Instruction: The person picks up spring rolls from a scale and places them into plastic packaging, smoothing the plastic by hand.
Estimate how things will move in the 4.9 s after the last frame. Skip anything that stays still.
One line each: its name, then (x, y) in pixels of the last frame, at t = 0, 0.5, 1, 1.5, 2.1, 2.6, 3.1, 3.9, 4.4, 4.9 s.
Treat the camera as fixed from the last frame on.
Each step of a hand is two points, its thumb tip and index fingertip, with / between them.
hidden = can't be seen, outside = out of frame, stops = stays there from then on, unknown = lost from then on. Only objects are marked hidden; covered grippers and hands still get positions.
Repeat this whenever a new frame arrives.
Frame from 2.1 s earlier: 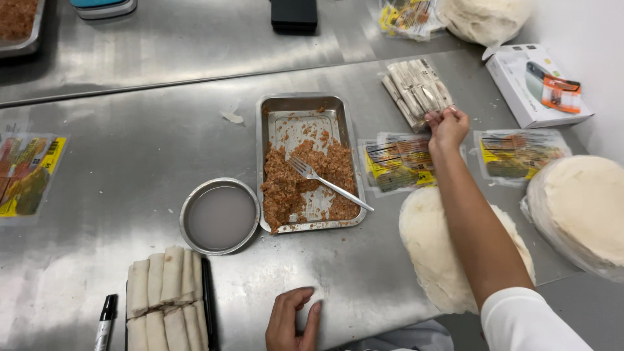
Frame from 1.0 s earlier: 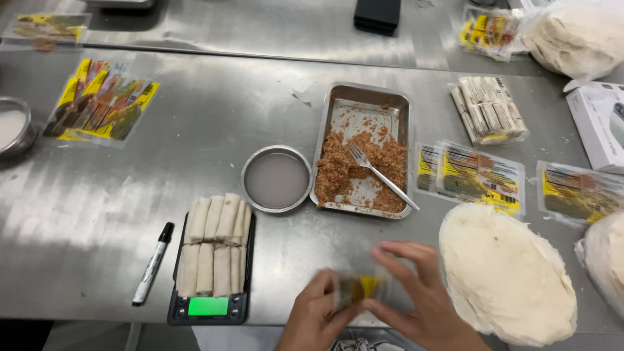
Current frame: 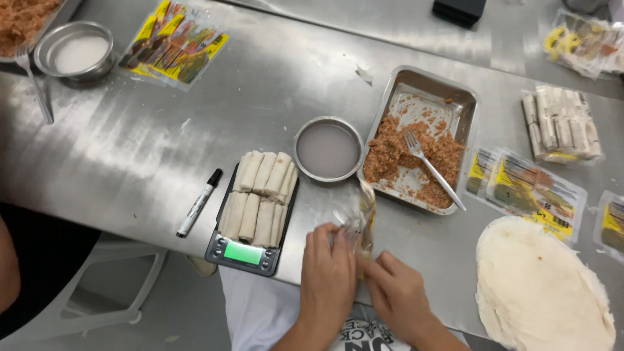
clear plastic bag with yellow label: (357, 224) (375, 234) (364, 248) (358, 244) (358, 244) (358, 244) (358, 244) (358, 244) (358, 244) (349, 245)
bunch of pale spring rolls: (274, 224) (274, 224) (274, 224) (271, 223) (305, 257) (286, 260) (232, 280) (262, 279) (322, 280) (451, 271)
left hand: (348, 252)/(346, 234) (399, 296)/(411, 265) (361, 280)/(334, 220) (241, 273)/(234, 269) (278, 266)/(289, 250) (272, 266)/(276, 257) (231, 281)/(225, 258) (276, 287)/(262, 260) (319, 313)/(303, 254) (387, 261)/(382, 243)
right hand: (372, 276)/(359, 270) (353, 217)/(357, 201) (381, 261)/(362, 244) (265, 254)/(254, 233) (308, 277)/(315, 260) (294, 279)/(291, 256) (241, 232)/(236, 220) (274, 288)/(263, 269) (321, 304)/(306, 262) (457, 302)/(455, 254)

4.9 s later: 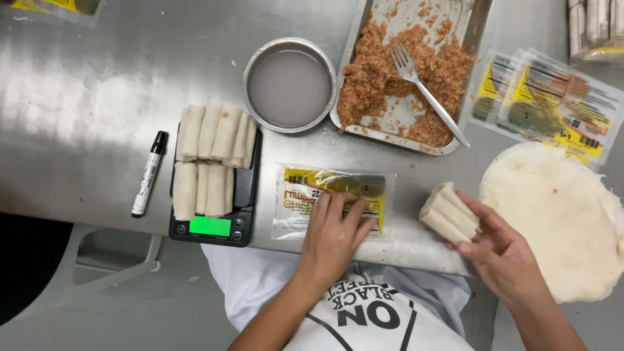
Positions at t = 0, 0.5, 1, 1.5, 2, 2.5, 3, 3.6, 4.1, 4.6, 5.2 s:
clear plastic bag with yellow label: (331, 203) (338, 208) (338, 206) (345, 204) (330, 190) (340, 204) (338, 214) (339, 218) (349, 210) stops
bunch of pale spring rolls: (450, 216) (403, 230) (394, 197) (369, 197) (323, 205) (321, 219) (291, 230) (275, 229) (279, 241) (279, 241) hidden
bunch of pale spring rolls: hidden hidden hidden hidden hidden (224, 185) (224, 185) (224, 185) (223, 184) (231, 205) (292, 239)
left hand: (373, 221)/(366, 203) (362, 223)/(362, 212) (317, 209)/(329, 180) (321, 209)/(333, 181) (382, 241)/(378, 194) (395, 247)/(405, 230) (392, 261)/(401, 249) (323, 249)/(284, 210) (228, 204)/(196, 199) (228, 232)/(211, 219) (285, 263)/(278, 225)
right hand: (455, 255)/(455, 200) (412, 257)/(399, 207) (412, 230)/(390, 190) (396, 230)/(377, 190) (365, 247)/(359, 207) (353, 244)/(347, 200) (342, 242)/(336, 198) (335, 241)/(326, 198) (416, 210)/(409, 193) (235, 240)/(212, 202) (300, 261)/(291, 236)

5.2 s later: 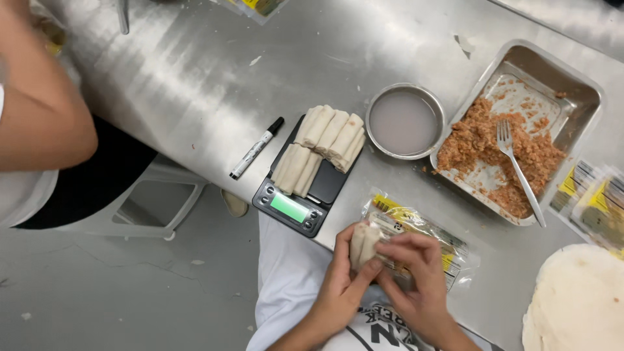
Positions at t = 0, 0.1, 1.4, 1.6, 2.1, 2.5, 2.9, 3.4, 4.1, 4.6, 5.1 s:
clear plastic bag with yellow label: (419, 242) (419, 242) (405, 247) (401, 244) (399, 241) (420, 250) stops
bunch of pale spring rolls: hidden hidden (368, 240) (365, 242) (369, 248) (385, 251) stops
bunch of pale spring rolls: (366, 247) (373, 270) (416, 252) (400, 239) (380, 223) (398, 221) stops
bunch of pale spring rolls: hidden hidden (291, 168) (291, 168) (291, 168) (300, 163) (273, 161) (259, 179) (339, 231) (345, 240) (430, 265)
left hand: (375, 260)/(369, 227) (373, 291)/(376, 221) (421, 221)/(418, 211) (445, 230)/(438, 224) (451, 238)/(447, 240) (314, 173)/(290, 153) (274, 155)/(274, 159) (256, 175)/(261, 163) (344, 239)/(337, 215) (359, 246)/(347, 227) (425, 268)/(419, 238)
right hand: (377, 266)/(384, 240) (378, 290)/(368, 252) (427, 263)/(421, 242) (439, 264)/(449, 235) (453, 250)/(454, 215) (460, 274)/(464, 233) (487, 242)/(489, 231) (294, 200)/(298, 175) (350, 253)/(354, 233) (366, 251)/(368, 232) (436, 305)/(455, 256)

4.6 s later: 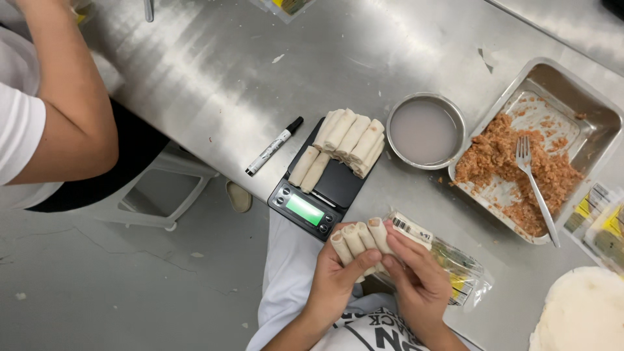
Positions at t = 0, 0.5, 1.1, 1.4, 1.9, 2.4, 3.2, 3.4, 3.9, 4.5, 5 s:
bunch of pale spring rolls: (362, 244) (444, 275) (477, 283) (445, 283) (435, 282) (440, 284) stops
bunch of pale spring rolls: (309, 170) (309, 170) (309, 170) (309, 170) (309, 170) (309, 170) (446, 327) (500, 335) (476, 289) (472, 282) (465, 271)
left hand: (377, 251)/(365, 231) (441, 278)/(435, 248) (422, 227)/(439, 206) (406, 243)/(445, 238) (412, 240)/(443, 230) (340, 165)/(313, 148) (456, 313)/(463, 295) (452, 264)/(461, 247) (456, 256)/(455, 221) (457, 256)/(459, 222) (453, 238)/(478, 226)
right hand: (383, 257)/(388, 238) (449, 316)/(470, 269) (496, 315)/(484, 272) (472, 310)/(465, 267) (459, 306)/(449, 264) unknown

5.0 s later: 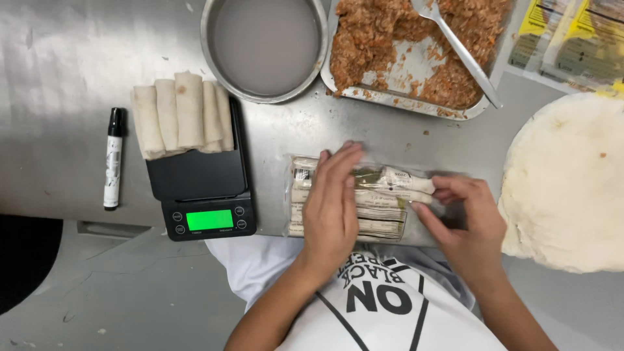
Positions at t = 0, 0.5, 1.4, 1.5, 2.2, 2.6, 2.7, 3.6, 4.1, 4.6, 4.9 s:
clear plastic bag with yellow label: (355, 198) (351, 195) (340, 199) (340, 199) (364, 201) outside outside outside stops
clear plastic bag with yellow label: hidden hidden hidden hidden hidden hidden hidden outside (347, 167) (348, 188) (306, 236)
bunch of pale spring rolls: (406, 183) (393, 181) (370, 177) (369, 174) hidden hidden hidden hidden hidden hidden hidden
left hand: (352, 182)/(373, 155) (408, 180)/(415, 181) (323, 222)/(295, 184) (322, 219)/(294, 182) (393, 234)/(390, 171) (348, 202)/(337, 170) (350, 200)/(338, 171) (337, 210)/(343, 182) (342, 207)/(341, 193) (307, 210)/(268, 203) (344, 233)/(339, 221)
right hand: (415, 203)/(432, 179) (427, 207)/(448, 162) (404, 236)/(424, 177) (403, 238)/(420, 178) (428, 220)/(450, 178) outside outside outside (386, 236)/(400, 184) (399, 201)/(395, 214) (375, 190)/(371, 171)

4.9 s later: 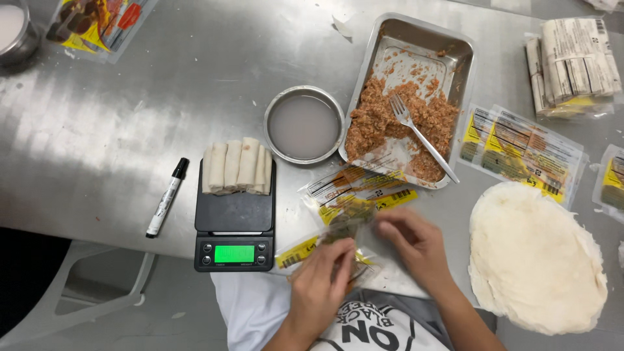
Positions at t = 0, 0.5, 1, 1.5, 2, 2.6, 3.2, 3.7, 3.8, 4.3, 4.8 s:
clear plastic bag with yellow label: (327, 253) (323, 264) (348, 255) (353, 205) (380, 221) (346, 226) stops
clear plastic bag with yellow label: (359, 195) (609, 170) (512, 152) stops
bunch of pale spring rolls: (255, 166) (255, 166) (255, 166) (255, 166) (255, 166) (255, 166) (275, 162) (269, 245) (269, 245) (223, 252) (217, 245)
single pale spring roll: hidden hidden hidden hidden hidden hidden hidden (232, 170) (232, 170) (232, 170) (234, 207)
left hand: (355, 254)/(352, 243) (352, 253)/(338, 261) (356, 261)/(360, 260) (371, 258)/(385, 240) (407, 299)/(417, 293) (351, 267)/(316, 213) (240, 236)/(234, 220) (260, 251)/(269, 236) (262, 248)/(268, 241) (221, 247)/(219, 230) (218, 247)/(213, 224)
right hand: (375, 232)/(372, 217) outside/(619, 180) (376, 250)/(391, 228) (381, 249)/(363, 233) (364, 190)/(343, 181) (398, 203)/(391, 196) (278, 192)/(276, 167) (294, 269)/(297, 252) (294, 262)/(293, 243) (231, 240)/(218, 222) (240, 236)/(234, 211)

